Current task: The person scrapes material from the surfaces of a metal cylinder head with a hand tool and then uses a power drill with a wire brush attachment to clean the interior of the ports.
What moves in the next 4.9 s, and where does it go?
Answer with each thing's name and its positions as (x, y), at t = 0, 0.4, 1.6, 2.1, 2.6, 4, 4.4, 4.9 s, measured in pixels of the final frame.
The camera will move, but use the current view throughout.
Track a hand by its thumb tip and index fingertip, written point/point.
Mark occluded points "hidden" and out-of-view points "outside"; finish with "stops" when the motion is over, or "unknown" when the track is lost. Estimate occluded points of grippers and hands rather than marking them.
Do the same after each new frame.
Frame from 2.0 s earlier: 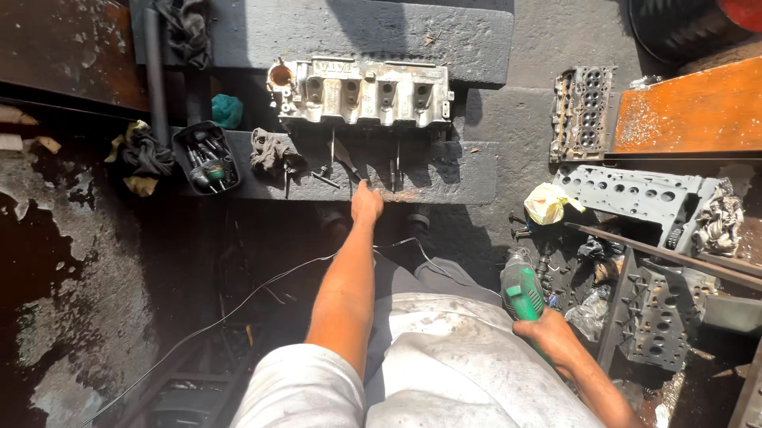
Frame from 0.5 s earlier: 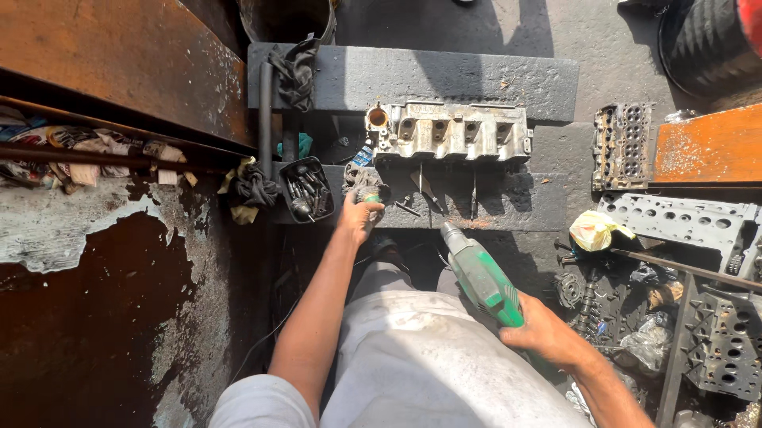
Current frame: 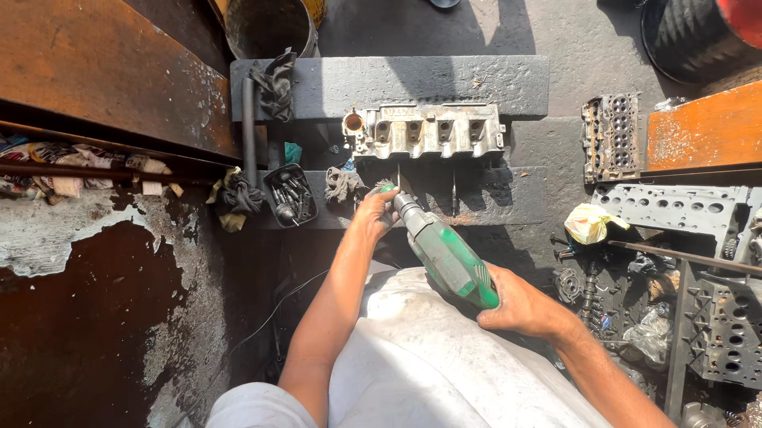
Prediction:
green power drill: (450, 258) (528, 242) (519, 198) (481, 174) (480, 171) (484, 163) (499, 159) (511, 168)
green wire brush attachment: (386, 190) (436, 188) (467, 115) (446, 115) (457, 107) (456, 104) (475, 101) (487, 106)
left hand: (398, 189)/(393, 183) (444, 177)/(438, 175) (495, 133)/(493, 137) (470, 138)/(465, 144) (472, 138)/(471, 143) (467, 132)/(467, 142) (483, 130)/(483, 139) (498, 134)/(496, 143)
right hand: (482, 321)/(454, 274) (574, 301)/(531, 256) (560, 232)/(547, 181) (508, 197)/(511, 144) (512, 189)/(508, 138) (531, 174)/(518, 125) (540, 175)/(529, 127) (556, 186)/(545, 135)

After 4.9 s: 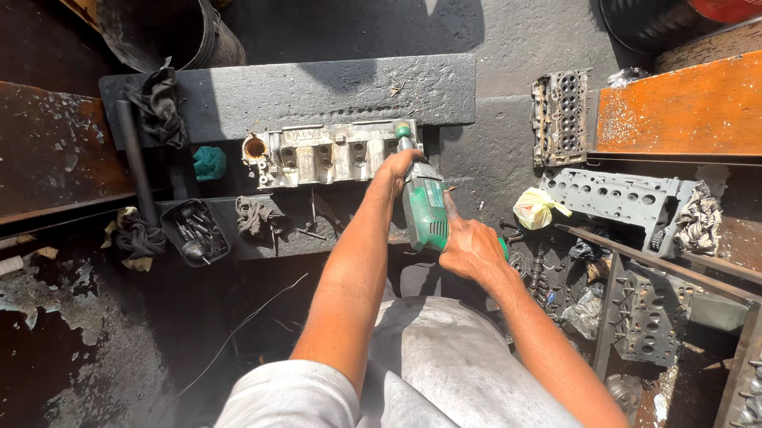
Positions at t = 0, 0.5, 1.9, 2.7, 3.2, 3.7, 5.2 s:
green power drill: (425, 207) (418, 211) (357, 191) (330, 183) (337, 188) (340, 194) (319, 206)
green wire brush attachment: (402, 130) (376, 139) (322, 121) (315, 114) (316, 119) (313, 123) (288, 132)
left hand: (421, 153)/(422, 159) (402, 157)/(403, 162) (358, 140)/(363, 146) (341, 137)/(347, 146) (347, 143)/(351, 150) (346, 146)/(350, 153) (327, 150)/(335, 155)
right hand: (456, 255)/(452, 188) (457, 254)/(445, 191) (372, 233)/(368, 169) (344, 233)/(354, 167) (346, 235)/(354, 171) (348, 239)/(352, 177) (322, 246)/(317, 181)

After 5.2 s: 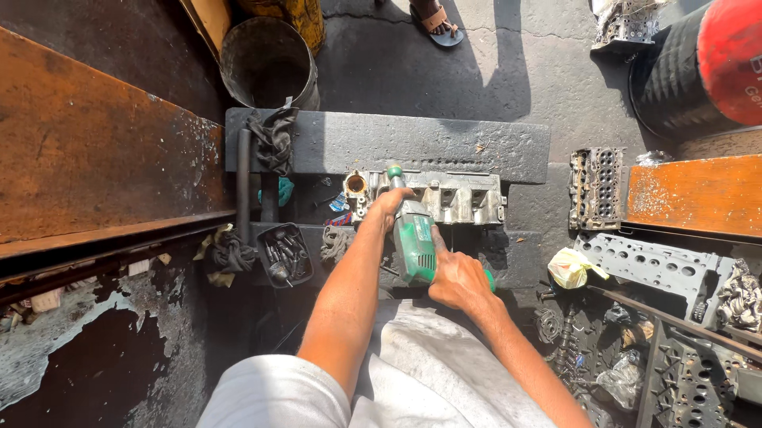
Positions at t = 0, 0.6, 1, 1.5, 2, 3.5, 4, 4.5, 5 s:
green power drill: (414, 243) (415, 238) (433, 238) (432, 236) (443, 237) (472, 240) (483, 241) (482, 227) (470, 234)
green wire brush attachment: (394, 172) (386, 168) (425, 167) (404, 167) (423, 170) (473, 169) (472, 168) (496, 158) (500, 174)
left hand: (412, 190)/(415, 195) (406, 187)/(403, 195) (437, 188)/(435, 194) (423, 188)/(418, 195) (435, 191)/(433, 199) (472, 194)/(449, 195) (479, 192)/(444, 189) (485, 183)/(468, 186) (477, 190)/(476, 198)
right hand: (446, 282)/(439, 220) (449, 280)/(439, 217) (457, 283)/(461, 221) (472, 282)/(466, 221) (481, 283)/(479, 223) (504, 286)/(514, 232) (518, 285)/(523, 230) (515, 275)/(531, 225) (502, 283)/(526, 234)

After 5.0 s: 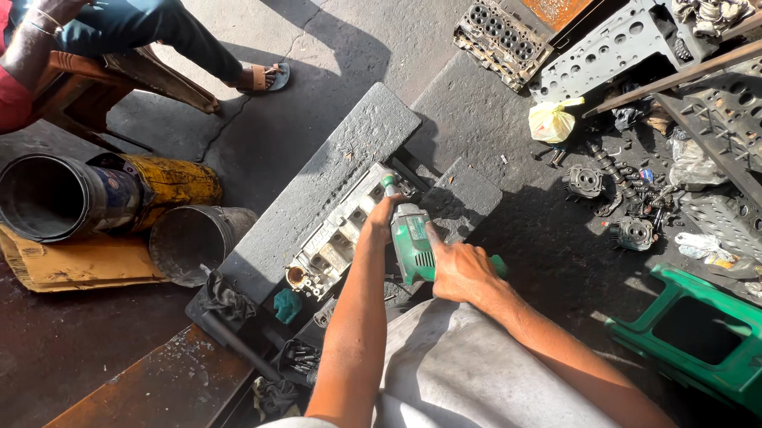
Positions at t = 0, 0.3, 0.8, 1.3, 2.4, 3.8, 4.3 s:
green power drill: (412, 244) (397, 238) (400, 238) (414, 245) (453, 246) (444, 162) (442, 165)
green wire brush attachment: (388, 181) (368, 180) (382, 176) (390, 180) (401, 192) (414, 227) (412, 217)
left hand: (400, 194)/(407, 198) (384, 193)/(390, 198) (393, 191)/(398, 196) (406, 198)/(409, 202) (427, 206)/(432, 212) (408, 189)/(413, 176) (407, 189)/(412, 173)
right hand: (448, 278)/(434, 218) (436, 273)/(420, 215) (432, 272)/(425, 216) (446, 280)/(437, 223) (499, 280)/(469, 222) (500, 146)/(470, 158) (493, 152)/(458, 163)

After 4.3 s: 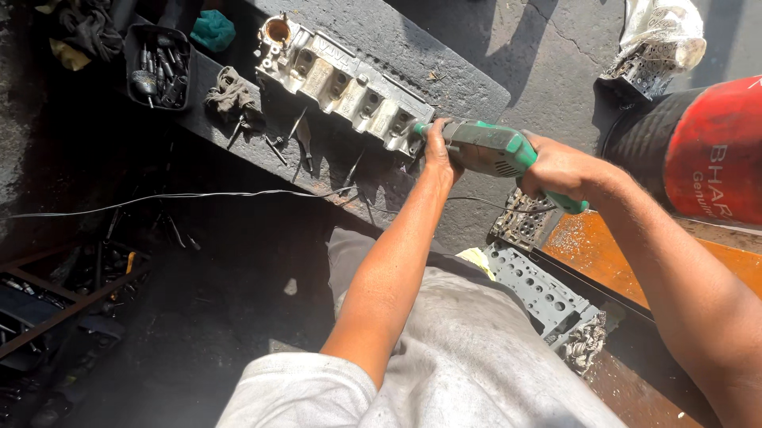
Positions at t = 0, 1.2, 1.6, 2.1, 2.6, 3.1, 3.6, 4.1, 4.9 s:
green power drill: (488, 149) (455, 152) (424, 171) (416, 193) (413, 191) (427, 196) (403, 184) (404, 194) (387, 174)
green wire brush attachment: (420, 128) (418, 114) (422, 116) (432, 118) (438, 111) (440, 117) (428, 97) (427, 109) (401, 97)
left hand: (445, 119)/(461, 122) (432, 119)/(445, 126) (429, 139)/(431, 143) (432, 156)/(430, 163) (431, 152)/(428, 160) (439, 156)/(435, 163) (420, 135)/(416, 145) (421, 150)/(416, 158) (400, 135)/(399, 144)
right hand: (530, 193)/(503, 162) (491, 183)/(484, 139) (452, 202)/(463, 143) (420, 229)/(452, 179) (418, 226)/(455, 176) (441, 237)/(470, 184) (417, 233)/(449, 179) (413, 240)/(450, 186) (405, 214)/(432, 155)

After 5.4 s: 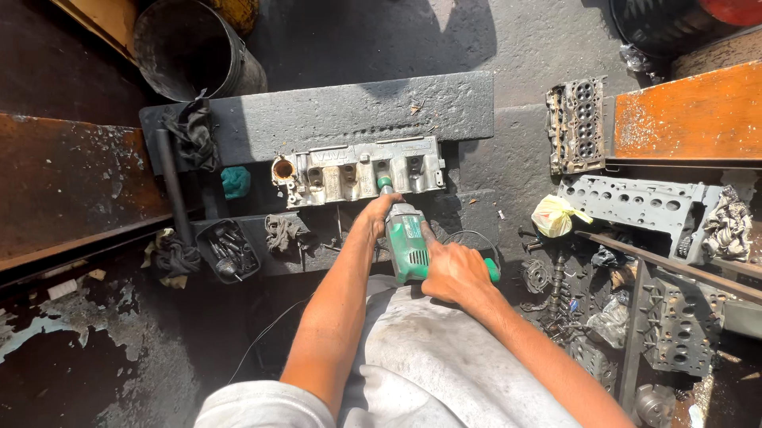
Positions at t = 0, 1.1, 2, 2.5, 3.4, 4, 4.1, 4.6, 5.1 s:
green power drill: (407, 243) (409, 237) (403, 239) (401, 225) (422, 241) (356, 238) (354, 237) (355, 256) (355, 244)
green wire brush attachment: (385, 182) (378, 173) (383, 183) (391, 182) (389, 196) (332, 191) (333, 189) (335, 178) (340, 173)
left hand: (400, 194)/(405, 200) (400, 190)/(404, 196) (400, 193)/(403, 196) (397, 188)/(401, 192) (412, 198)/(416, 206) (358, 199)/(366, 205) (359, 199)/(365, 206) (359, 202)/(363, 205) (361, 194)/(366, 198)
right hand: (436, 281)/(424, 219) (443, 278)/(426, 216) (437, 278)/(423, 217) (438, 260)/(432, 205) (457, 286)/(444, 224) (372, 280)/(373, 220) (369, 278)/(369, 217) (364, 301)/(371, 236) (370, 289)/(369, 224)

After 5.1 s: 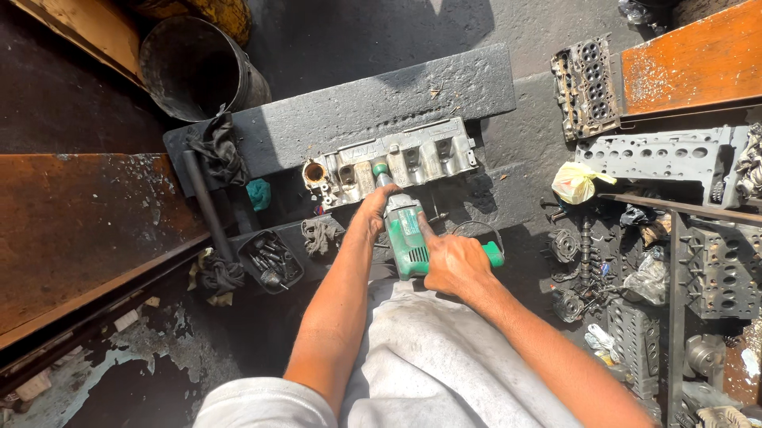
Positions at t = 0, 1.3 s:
green wire brush attachment: (380, 169) (375, 152)
left hand: (398, 188)/(403, 191) (396, 172)/(396, 181)

